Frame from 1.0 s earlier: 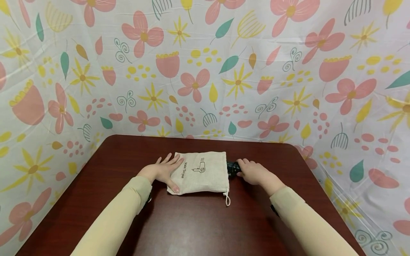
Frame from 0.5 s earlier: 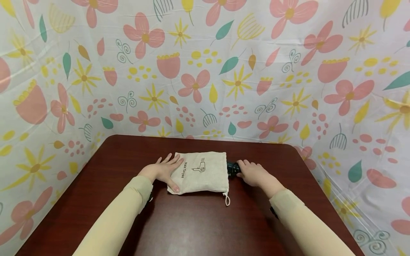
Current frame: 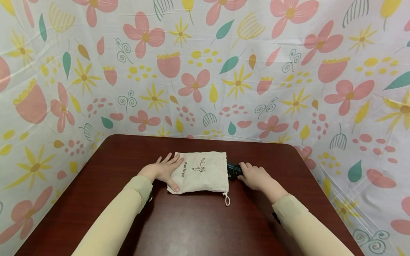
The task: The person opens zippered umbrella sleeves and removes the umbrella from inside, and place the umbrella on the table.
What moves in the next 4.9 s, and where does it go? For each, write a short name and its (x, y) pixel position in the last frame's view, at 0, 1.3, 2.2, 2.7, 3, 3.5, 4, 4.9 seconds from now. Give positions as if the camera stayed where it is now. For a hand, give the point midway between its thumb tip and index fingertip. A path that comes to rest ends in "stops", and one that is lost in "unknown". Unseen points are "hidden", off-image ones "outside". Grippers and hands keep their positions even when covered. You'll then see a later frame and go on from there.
right hand: (246, 171) (249, 178) (249, 173) (249, 170) (248, 169) (249, 168) (250, 171) (253, 177)

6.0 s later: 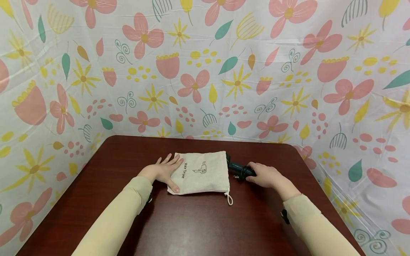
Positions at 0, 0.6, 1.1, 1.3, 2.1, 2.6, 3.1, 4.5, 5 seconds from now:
right hand: (253, 174) (252, 169) (252, 167) (252, 167) (255, 173) (257, 176) (258, 179) (261, 184) (260, 176)

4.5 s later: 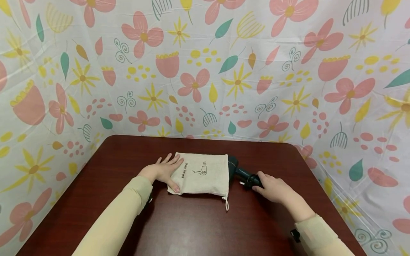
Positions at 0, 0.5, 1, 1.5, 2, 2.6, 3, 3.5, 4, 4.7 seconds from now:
dark green hair dryer: (238, 171) (237, 166) (237, 164) (237, 165) (239, 165) (242, 167) (242, 167) (243, 166) (251, 158) (281, 144)
right hand: (262, 184) (260, 175) (259, 169) (261, 170) (264, 176) (267, 180) (267, 178) (269, 175) (278, 168) (304, 158)

